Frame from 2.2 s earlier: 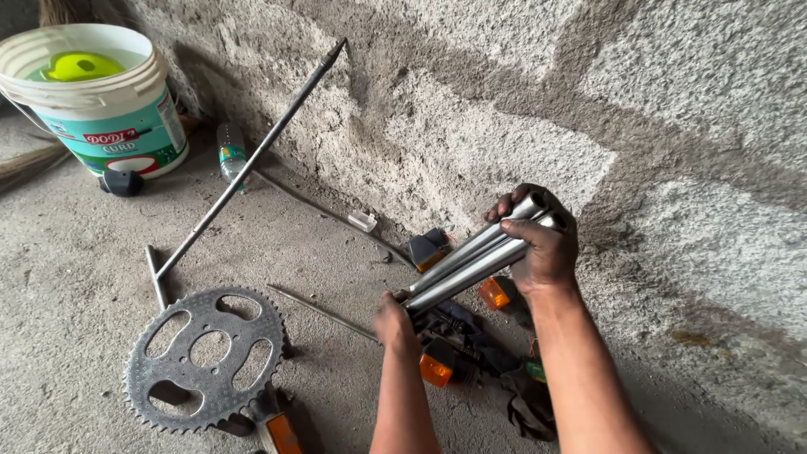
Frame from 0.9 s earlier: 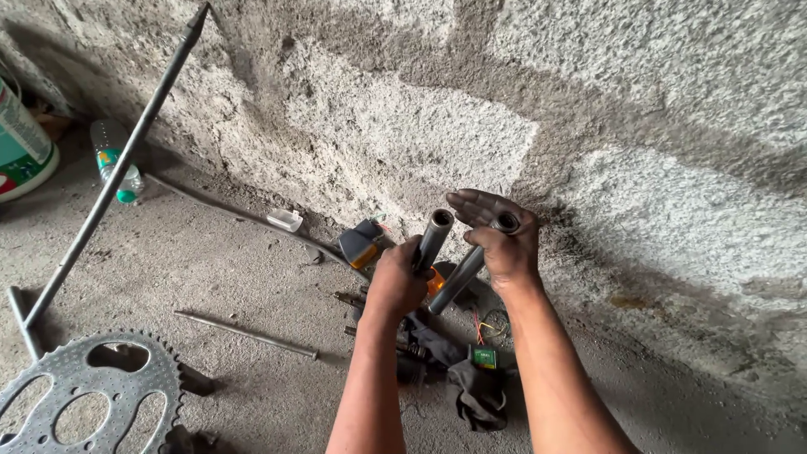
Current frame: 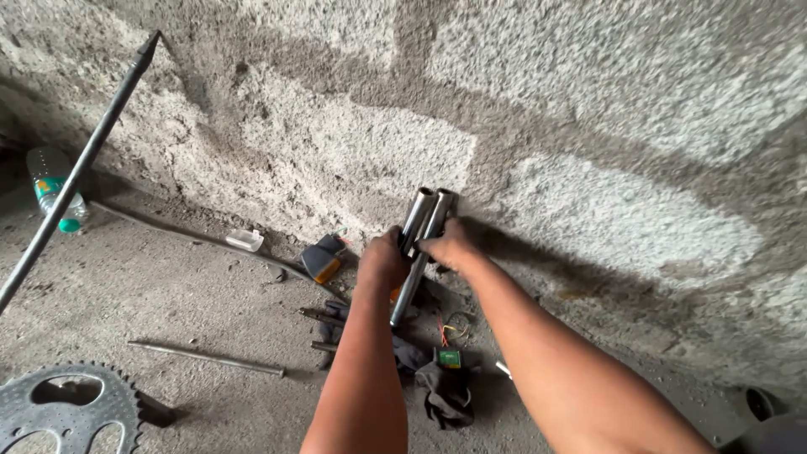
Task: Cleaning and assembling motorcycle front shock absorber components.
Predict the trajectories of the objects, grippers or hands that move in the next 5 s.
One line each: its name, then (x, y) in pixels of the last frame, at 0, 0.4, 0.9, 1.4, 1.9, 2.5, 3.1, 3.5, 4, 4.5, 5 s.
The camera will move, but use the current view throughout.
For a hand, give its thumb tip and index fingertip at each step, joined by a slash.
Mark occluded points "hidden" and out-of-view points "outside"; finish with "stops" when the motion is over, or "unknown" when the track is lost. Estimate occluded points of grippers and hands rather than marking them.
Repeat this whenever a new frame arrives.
dark cleaning rag: (446, 396) (446, 396) (446, 396) (446, 396) (443, 384) (395, 328) (273, 315) (272, 357) (289, 329) (322, 326) (328, 316)
short metal damper rod: (328, 318) (328, 318) (328, 318) (328, 318) (319, 307) (280, 269) (258, 288) (243, 307) (257, 294) (255, 272) (264, 283)
left hand: (409, 258)/(401, 234) (403, 254)/(396, 234) (392, 264)/(384, 235) (374, 332)/(362, 318) (350, 309)/(358, 304) (255, 236)/(246, 229) (239, 271)/(241, 268) (201, 279)/(211, 276) (239, 283)/(252, 277) (252, 286)/(238, 264) (254, 288)/(258, 288)
right hand: (420, 246)/(439, 230) (421, 252)/(433, 239) (412, 251)/(426, 239) (434, 280)/(446, 270) (420, 366)/(441, 339) (385, 307)/(395, 275) (264, 308)/(274, 313) (258, 339)/(285, 321) (283, 308)/(306, 314) (317, 278)/(333, 305) (326, 274)/(339, 272)

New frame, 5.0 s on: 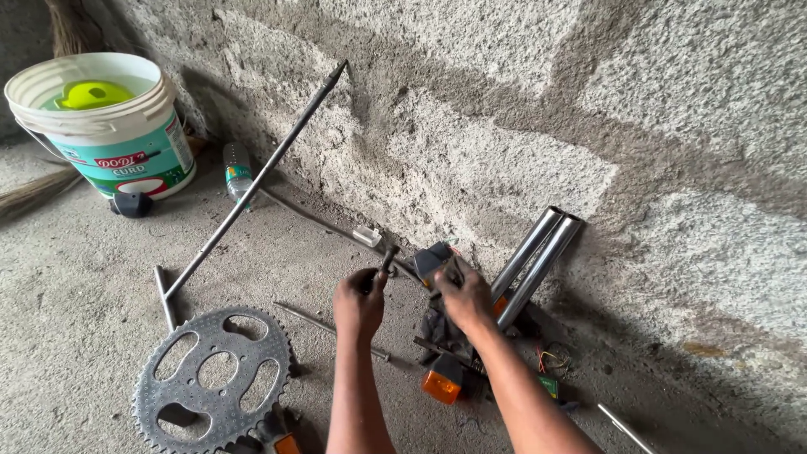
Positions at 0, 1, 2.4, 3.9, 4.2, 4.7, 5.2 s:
dark cleaning rag: (440, 309) (453, 235) (469, 236) (443, 196) (399, 227) (422, 204) (423, 213)
short metal damper rod: (382, 271) (425, 274) (389, 253) (423, 241) (405, 236) (418, 240) (416, 246)
left hand: (378, 273)/(379, 274) (416, 279)/(414, 287) (391, 254)/(391, 257) (414, 255)/(426, 258) (401, 262)/(404, 260) (406, 250)/(414, 253) (404, 267)/(403, 267)
right hand: (439, 273)/(448, 274) (462, 254)/(457, 260) (470, 230)/(451, 234) (437, 190)/(420, 211) (403, 233)/(403, 252) (424, 204)/(419, 235) (428, 216)/(432, 245)

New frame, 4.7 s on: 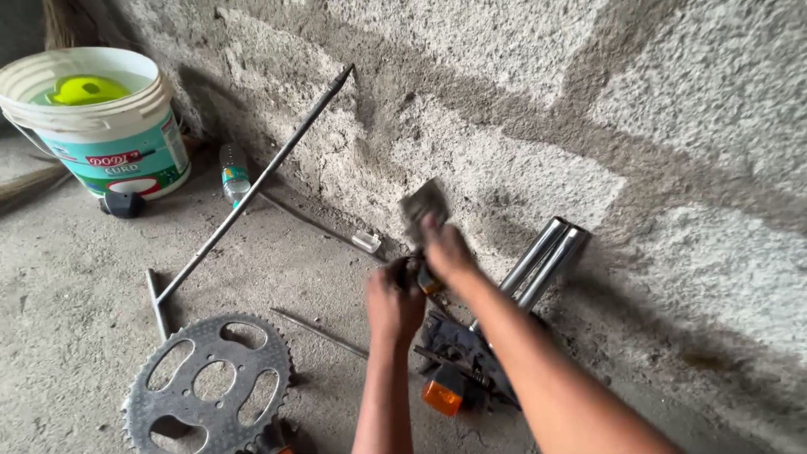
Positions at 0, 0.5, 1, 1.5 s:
dark cleaning rag: (426, 214) (425, 223) (408, 273) (400, 264)
short metal damper rod: (419, 250) (416, 255) (366, 275) (394, 286)
left hand: (408, 261)/(416, 263) (404, 277)/(402, 277) (360, 298)/(375, 298) (392, 299)/(404, 307)
right hand: (426, 213)/(420, 244) (428, 225)/(431, 255) (411, 287)/(416, 293) (394, 274)/(396, 292)

